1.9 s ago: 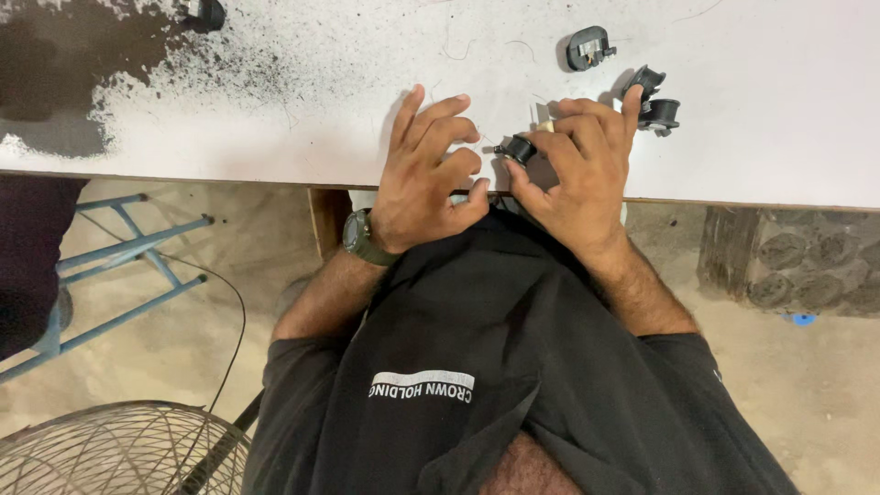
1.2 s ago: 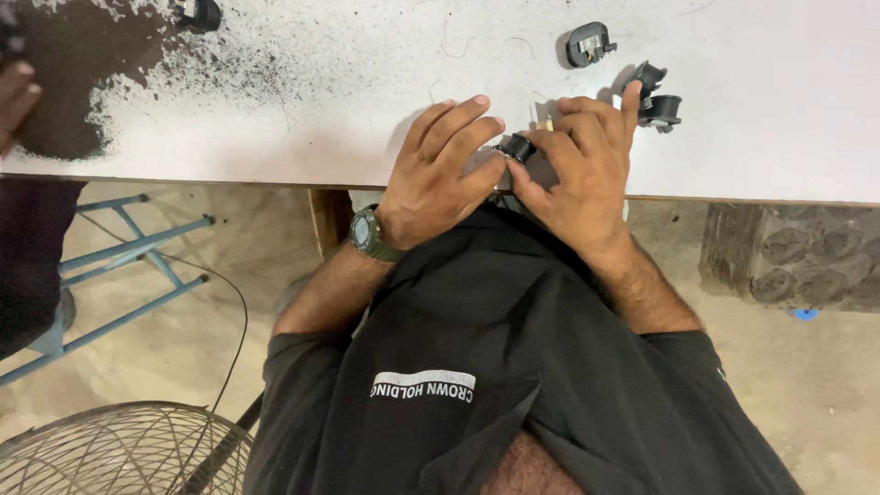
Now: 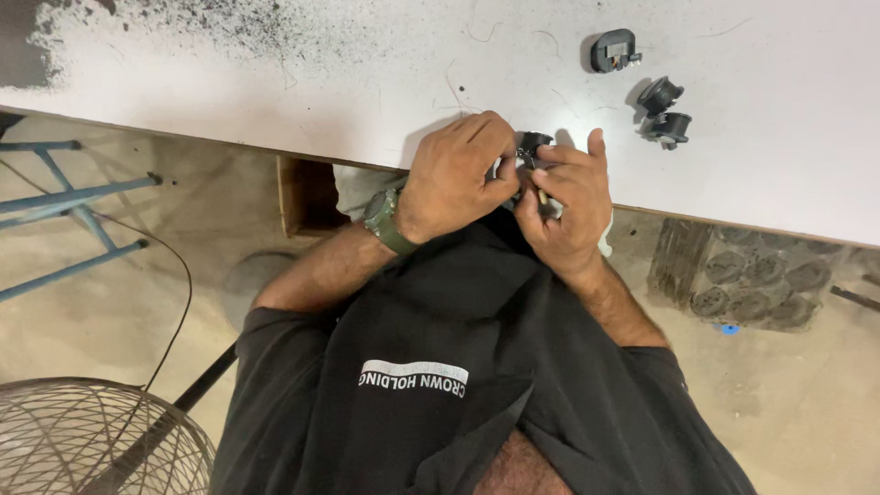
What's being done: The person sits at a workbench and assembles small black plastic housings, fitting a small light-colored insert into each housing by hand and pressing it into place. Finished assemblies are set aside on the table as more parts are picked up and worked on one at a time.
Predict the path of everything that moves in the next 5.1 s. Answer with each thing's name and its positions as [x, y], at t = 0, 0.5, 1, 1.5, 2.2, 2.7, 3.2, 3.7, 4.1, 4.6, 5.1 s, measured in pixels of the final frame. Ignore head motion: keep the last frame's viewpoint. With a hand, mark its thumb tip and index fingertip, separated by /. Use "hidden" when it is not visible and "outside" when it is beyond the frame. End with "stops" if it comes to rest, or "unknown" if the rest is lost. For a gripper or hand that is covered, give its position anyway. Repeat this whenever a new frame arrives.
small blade with taped handle: [542, 197] [567, 188] [561, 135] [556, 129] [569, 125] [531, 168] [528, 176] [524, 171] [514, 181] [512, 168] [534, 116]
black plastic coil housing: [533, 147] [555, 133] [636, 61] stops
black plastic coil housing: hidden hidden outside [524, 145] [524, 132] [519, 137] [519, 135] [514, 139] stops
left hand: [508, 159]/[501, 151] [518, 148]/[511, 138] outside [512, 164]/[526, 127] [497, 152]/[502, 139] [497, 156]/[499, 149] [507, 164]/[506, 158] [493, 155]/[490, 152] [489, 158]/[487, 155] [482, 158]/[482, 151] [476, 146]/[477, 133]
right hand: [530, 180]/[541, 180] [563, 166]/[575, 159] [551, 153]/[547, 142] [515, 162]/[538, 143] [533, 156]/[545, 144] [521, 172]/[532, 170] [519, 165]/[527, 167] [520, 171]/[527, 176] [517, 179]/[521, 186] [516, 173]/[517, 174] [500, 159]/[521, 133]

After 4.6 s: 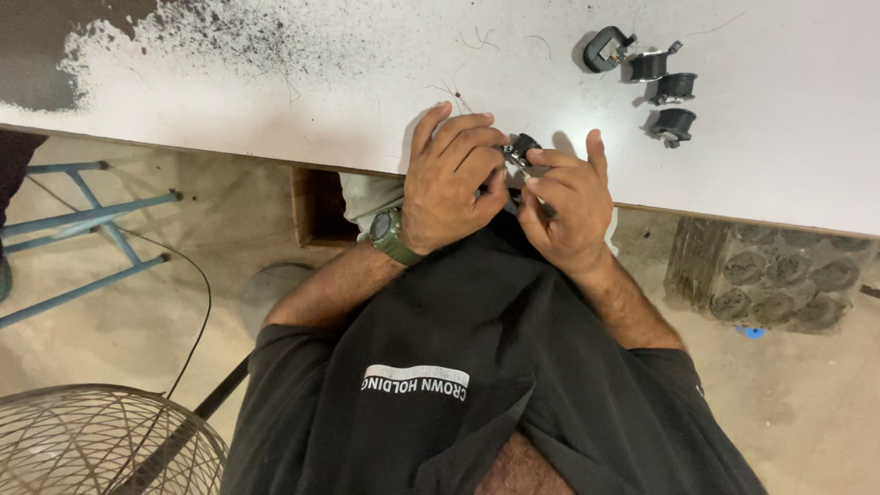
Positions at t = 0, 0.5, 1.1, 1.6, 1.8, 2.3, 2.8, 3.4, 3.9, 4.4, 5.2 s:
small blade with taped handle: [529, 179] [551, 124] [541, 132] [547, 148] [509, 192] [513, 190] [510, 192] [524, 166] [518, 121] [506, 114] [511, 117]
black plastic coil housing: [524, 150] [518, 148] [513, 158] [506, 154] [505, 154] [505, 153] [502, 153] [568, 70] stops
black plastic coil housing: hidden hidden hidden hidden hidden hidden hidden hidden [459, 12] [480, 141] [478, 116]
left hand: [498, 169]/[497, 162] [491, 157]/[492, 143] [502, 171]/[506, 158] [479, 164]/[475, 157] [480, 165]/[475, 156] [480, 168]/[476, 158] [476, 170]/[471, 157] [466, 74]/[460, 30] [463, 22]/outside [458, 145]/[476, 112] [458, 155]/[448, 127]
right hand: [533, 183]/[535, 185] [517, 169]/[538, 143] [515, 172]/[530, 150] [526, 175]/[529, 163] [505, 190]/[518, 186] [506, 184]/[513, 182] [505, 184]/[508, 181] [530, 167]/[543, 156] [514, 145]/[511, 128] [476, 157]/[493, 128] [488, 133]/[503, 115]

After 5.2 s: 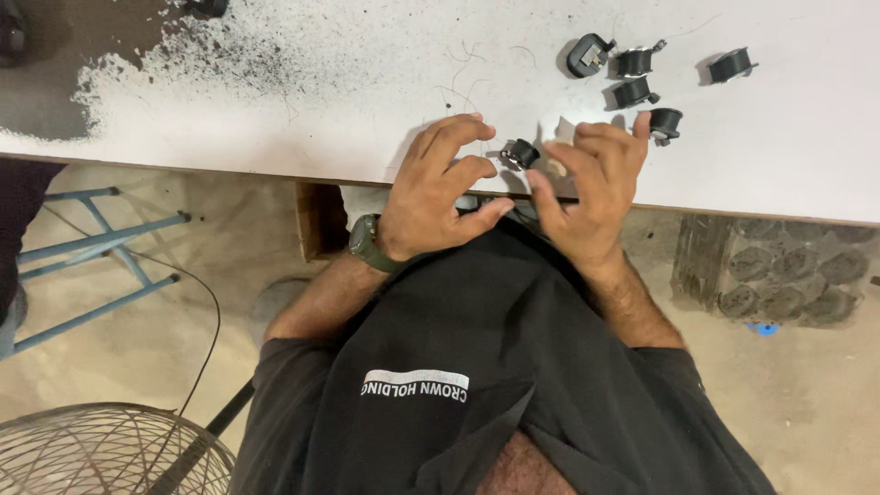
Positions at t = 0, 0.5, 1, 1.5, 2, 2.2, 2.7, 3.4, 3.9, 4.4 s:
small blade with taped handle: [558, 154] [534, 191] [533, 196] [537, 207] [528, 196] [530, 193] [535, 183] [544, 139] stops
black plastic coil housing: [520, 154] [516, 155] [519, 157] [518, 160] [520, 158] [520, 158] [519, 153] [513, 152] [507, 167] [509, 164]
left hand: [502, 200]/[491, 171] [501, 178]/[498, 164] [505, 182]/[505, 176] [501, 177]/[499, 171] [500, 177]/[500, 170] [500, 175]/[500, 167] [488, 172]/[484, 160] [484, 165]/[483, 154] [500, 166]/[499, 157] [488, 173]/[484, 166]
right hand: [532, 172]/[550, 152] [527, 187]/[536, 181] [527, 188]/[534, 185] [529, 194]/[535, 196] [527, 191]/[532, 196] [527, 190]/[530, 193] [533, 186]/[532, 184] [515, 174]/[534, 153] [515, 189]/[528, 161] [522, 184]/[535, 161]

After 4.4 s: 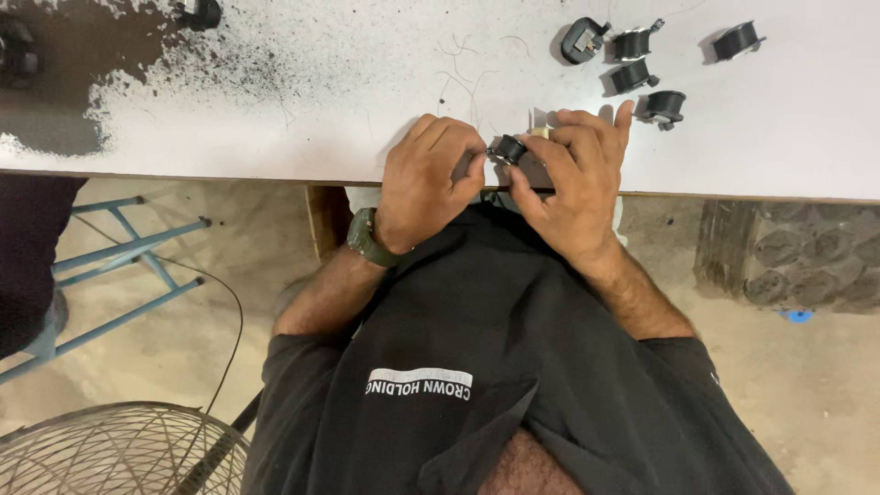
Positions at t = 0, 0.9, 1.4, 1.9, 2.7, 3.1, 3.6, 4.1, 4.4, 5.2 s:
small blade with taped handle: [539, 128] [515, 199] [573, 156] [508, 134] [482, 118] [481, 121] [464, 151] stops
black plastic coil housing: [507, 150] [515, 155] [533, 66] stops
left hand: [481, 159]/[476, 152] [482, 171]/[473, 166] [473, 148]/[464, 129] unknown
right hand: [517, 168]/[528, 144] [510, 185]/[513, 185] [554, 161]/[568, 158] [510, 155]/[501, 142] [465, 144]/[476, 129] [466, 140]/[471, 129] [459, 150]/[459, 142] stops

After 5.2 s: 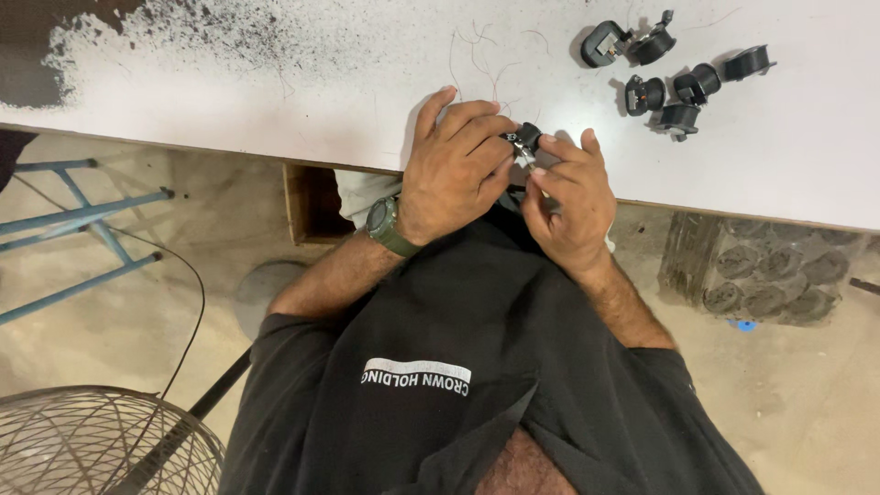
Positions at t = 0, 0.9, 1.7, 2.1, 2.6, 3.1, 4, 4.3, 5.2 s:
small blade with taped handle: [536, 183] [537, 158] [559, 102] [560, 98] [575, 91] [554, 168] [753, 160] [782, 140] [731, 124]
black plastic coil housing: [652, 44] [652, 44] [652, 44] [652, 44] [652, 44] [652, 44] [652, 44] [625, 30] hidden
black plastic coil housing: [525, 139] [520, 128] [530, 118] [538, 121] [541, 117] [544, 118] [605, 100] [596, 115] hidden
left hand: [509, 158]/[504, 155] [494, 149]/[491, 141] [499, 133]/[500, 126] [521, 133]/[522, 118] [510, 130]/[510, 118] [522, 133]/[517, 124] [548, 135]/[545, 96] [611, 154]/[658, 44] [659, 24]/outside
right hand: [533, 174]/[539, 175] [541, 163]/[541, 161] [527, 142]/[548, 117] [532, 145]/[550, 115] [545, 141]/[560, 111] [546, 156]/[557, 151] [723, 165]/[761, 170] [775, 148]/[811, 145] [728, 117]/[756, 110]

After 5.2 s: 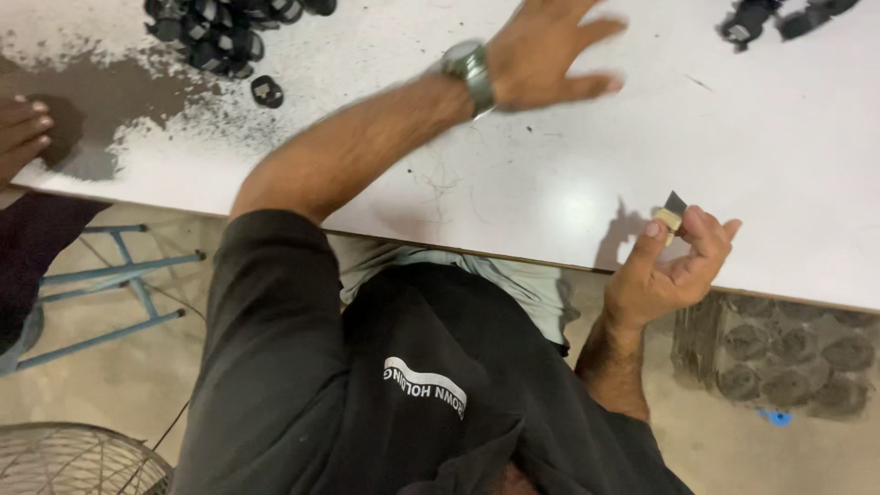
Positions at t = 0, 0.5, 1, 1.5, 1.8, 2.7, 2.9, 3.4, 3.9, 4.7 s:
small blade with taped handle: [670, 214] [591, 174] [584, 164] [602, 177] [601, 174] [553, 180] [533, 181] [538, 194] [541, 194] [552, 251]
black plastic coil housing: hidden hidden hidden hidden [446, 86] [483, 180] [505, 197] [516, 206] stops
left hand: [592, 122]/[611, 45] [327, 205]/[308, 167] [380, 16]/outside [452, 35]/outside [461, 148]/[457, 91] [486, 199]/[477, 164] [506, 215]/[496, 179] [496, 214]/[506, 201] [491, 211]/[509, 202] [496, 219]/[499, 211]
right hand: [665, 208]/[692, 202] [584, 167]/[601, 167] [579, 155]/[590, 156] [596, 166]/[610, 164] [595, 163]/[607, 161] [525, 204]/[532, 181] [503, 216]/[517, 186] [515, 221]/[531, 206] [517, 220]/[534, 205] [540, 248]/[559, 247]

